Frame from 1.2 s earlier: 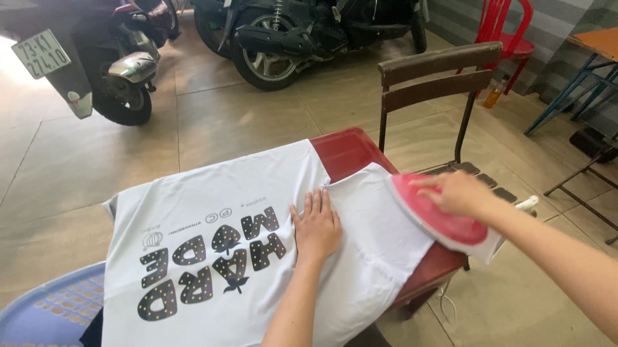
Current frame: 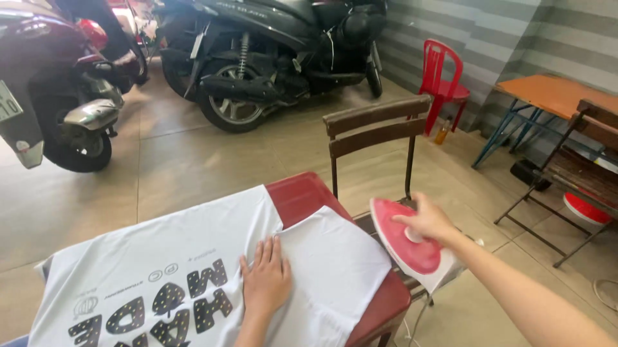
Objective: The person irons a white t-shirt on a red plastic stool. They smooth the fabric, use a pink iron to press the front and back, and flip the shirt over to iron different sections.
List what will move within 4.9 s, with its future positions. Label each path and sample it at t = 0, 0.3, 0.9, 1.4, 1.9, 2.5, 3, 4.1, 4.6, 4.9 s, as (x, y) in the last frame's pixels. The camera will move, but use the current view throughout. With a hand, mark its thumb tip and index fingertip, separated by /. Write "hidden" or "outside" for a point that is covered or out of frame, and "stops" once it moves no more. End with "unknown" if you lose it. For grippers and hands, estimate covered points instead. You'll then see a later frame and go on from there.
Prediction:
pink and white iron: (410, 241) (419, 223) (408, 231) stops
white printed t-shirt: (188, 284) (188, 284) (188, 284) (186, 320) (178, 327) (248, 312) outside outside outside outside
left hand: (285, 261)/(276, 238) (282, 264)/(272, 241) (278, 268)/(268, 243) (57, 346)/(44, 328) outside (196, 328)/(203, 311) outside (110, 344)/(118, 303) outside outside
right hand: (391, 218)/(412, 194) (421, 229)/(427, 217) (404, 246)/(414, 234) (342, 227)/(346, 230) (299, 253)/(303, 256) (346, 197)/(352, 188) (215, 332)/(222, 314) outside outside (348, 255)/(355, 244)

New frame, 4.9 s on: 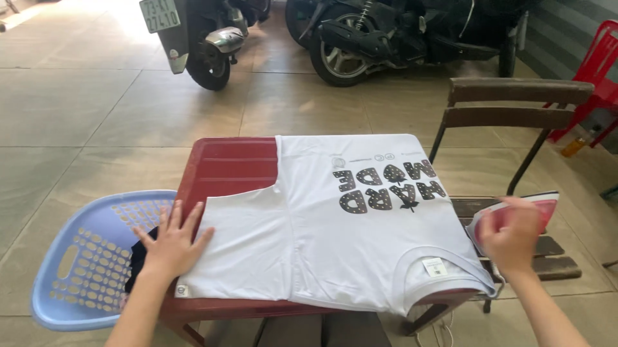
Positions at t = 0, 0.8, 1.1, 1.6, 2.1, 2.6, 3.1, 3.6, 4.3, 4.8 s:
pink and white iron: (517, 218) (482, 180) (314, 223) (279, 257) (276, 254) (282, 250) (280, 225) (273, 200) (482, 173) (506, 239)
left hand: (214, 229)/(201, 204) (208, 233)/(195, 211) (211, 229)/(203, 212) (216, 273)/(196, 283) (210, 289)/(212, 301) (207, 292)/(205, 299) (207, 294)/(204, 303) (204, 293)/(201, 299) (213, 242)/(201, 231) (270, 206)/(261, 204)
right hand: (484, 215)/(497, 206) (475, 166)/(479, 155) (288, 218)/(296, 197) (252, 258)/(263, 235) (251, 257)/(264, 234) (257, 256)/(264, 234) (256, 226)/(268, 207) (248, 183)/(270, 177) (484, 176)/(493, 163) (509, 246)/(531, 241)

